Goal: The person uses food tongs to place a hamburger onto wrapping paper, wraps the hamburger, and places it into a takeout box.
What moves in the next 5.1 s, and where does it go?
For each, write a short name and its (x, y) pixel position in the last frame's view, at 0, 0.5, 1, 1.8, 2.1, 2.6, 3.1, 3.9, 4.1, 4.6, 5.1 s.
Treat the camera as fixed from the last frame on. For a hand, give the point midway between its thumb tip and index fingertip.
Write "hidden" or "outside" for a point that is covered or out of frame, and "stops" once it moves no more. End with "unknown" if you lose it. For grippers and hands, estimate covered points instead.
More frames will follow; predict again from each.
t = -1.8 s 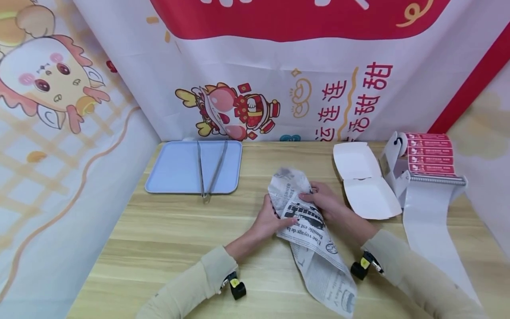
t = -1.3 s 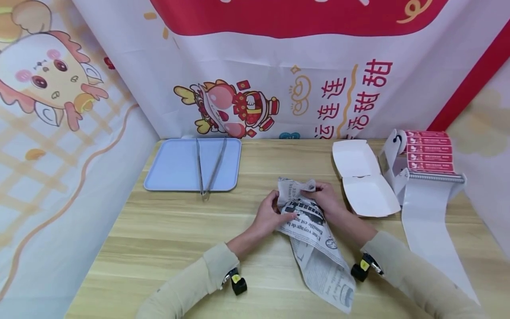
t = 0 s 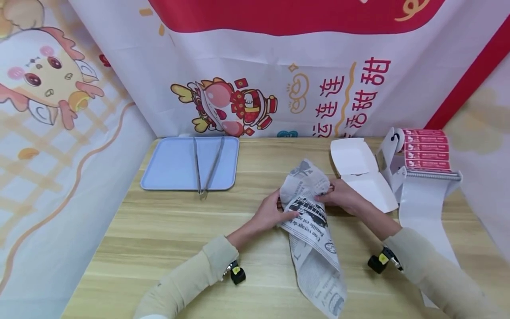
hamburger in newspaper-print wrapping paper: (308, 216) (307, 217) (310, 219) (311, 220) (311, 221) (315, 236) (309, 236) (306, 240) stops
left hand: (293, 201) (286, 199) (307, 219) (311, 224) (313, 229) (311, 230) (285, 212) (295, 223) (296, 223) (300, 238) (303, 236)
right hand: (309, 193) (309, 190) (310, 186) (306, 180) (312, 182) (321, 204) (318, 213) (318, 221) (319, 223) (329, 235) (312, 209)

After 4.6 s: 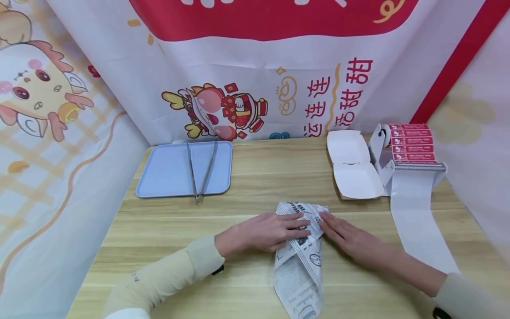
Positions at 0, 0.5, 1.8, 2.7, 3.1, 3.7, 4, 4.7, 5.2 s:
hamburger in newspaper-print wrapping paper: (300, 239) (300, 240) (300, 235) (297, 223) (299, 221) stops
left hand: (296, 236) (299, 234) (288, 242) (284, 242) (278, 234) (275, 227) (275, 221) (275, 216) (276, 214)
right hand: (324, 231) (306, 207) (304, 246) (310, 238) (313, 231) (311, 219) stops

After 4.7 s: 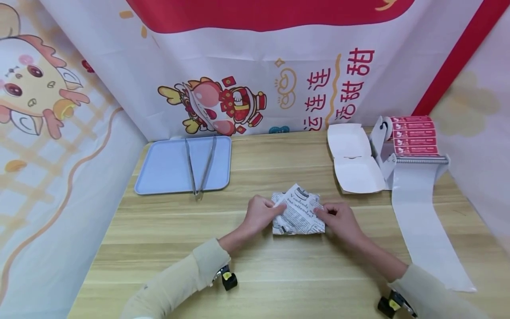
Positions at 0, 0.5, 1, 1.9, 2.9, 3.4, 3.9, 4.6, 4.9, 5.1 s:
hamburger in newspaper-print wrapping paper: (298, 213) (298, 213) (299, 215) (299, 212) (302, 213) (302, 212) (299, 211) (299, 209) (287, 204) (285, 203)
left hand: (275, 212) (275, 210) (290, 202) (289, 216) (289, 211) (298, 209) (307, 218) (306, 213) (295, 209) (292, 209)
right hand: (315, 215) (314, 216) (315, 217) (316, 227) (318, 238) (314, 214) (315, 213) (357, 203) (411, 187) (422, 186)

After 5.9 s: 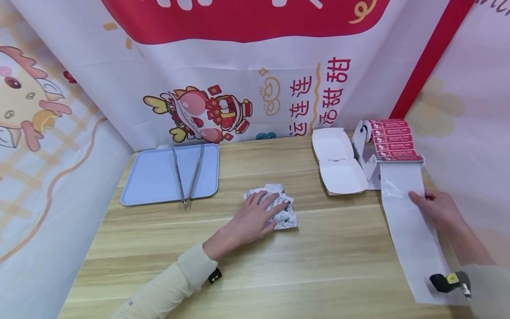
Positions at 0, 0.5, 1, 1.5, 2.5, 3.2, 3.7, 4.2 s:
red sticker label: (398, 159) (398, 159) (385, 154) (422, 155) (291, 195) (287, 203) (289, 208) (288, 208)
white backing strip of the sticker roll: (412, 234) (412, 232) (401, 222) stops
right hand: (408, 194) (417, 193) (378, 163) (427, 141) (287, 196) (283, 203) (283, 211) (290, 230)

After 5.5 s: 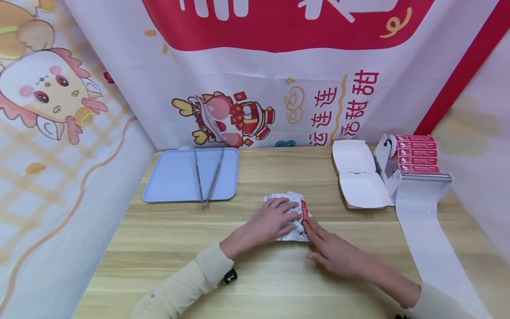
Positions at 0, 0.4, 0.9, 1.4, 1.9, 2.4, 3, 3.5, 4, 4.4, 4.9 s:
hamburger in newspaper-print wrapping paper: (288, 217) (289, 217) (288, 217) (291, 209) (289, 207) (287, 208) (281, 211) (276, 211) (272, 211) (267, 210) (287, 208)
white clamshell takeout box: (359, 174) (359, 174) (359, 174) (359, 174) (359, 174) (360, 173) (354, 176) (343, 181) (330, 185) (309, 192) (296, 186)
red sticker label: (305, 214) (306, 217) (306, 219) (292, 220) (292, 218) (289, 221) (282, 225) (277, 225) (273, 225) (268, 223) (285, 220)
left hand: (295, 222) (295, 221) (294, 221) (273, 205) (277, 201) (276, 202) (269, 205) (265, 205) (261, 205) (256, 203) (271, 196)
right hand: (300, 237) (307, 215) (305, 222) (300, 194) (299, 197) (334, 189) (348, 211) (357, 187) (345, 193) (323, 199) (311, 201)

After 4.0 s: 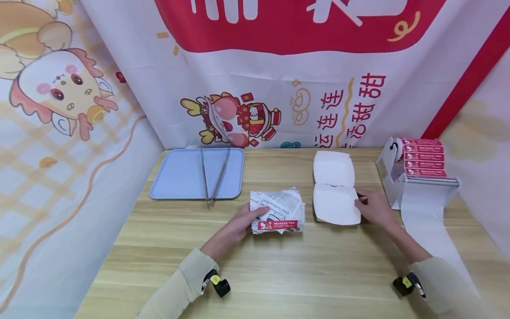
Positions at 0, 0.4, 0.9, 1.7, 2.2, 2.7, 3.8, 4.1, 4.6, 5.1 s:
hamburger in newspaper-print wrapping paper: (277, 211) (272, 210) (292, 208) (304, 210) (301, 212) (300, 213) (304, 214) stops
white clamshell takeout box: (335, 187) (313, 193) (301, 187) (300, 189) (299, 188) (298, 188) (299, 191) (300, 190) (303, 190) (306, 200)
red sticker label: (278, 225) (273, 223) (290, 220) (304, 223) (304, 224) (301, 226) (306, 227) (306, 226) stops
left hand: (266, 205) (262, 202) (276, 196) (285, 194) (292, 197) (293, 203) (298, 219) (299, 219) (298, 218) (294, 217)
right hand: (350, 195) (328, 200) (316, 202) (322, 197) (304, 199) (297, 209) (305, 155) (299, 154) (298, 163) (297, 195)

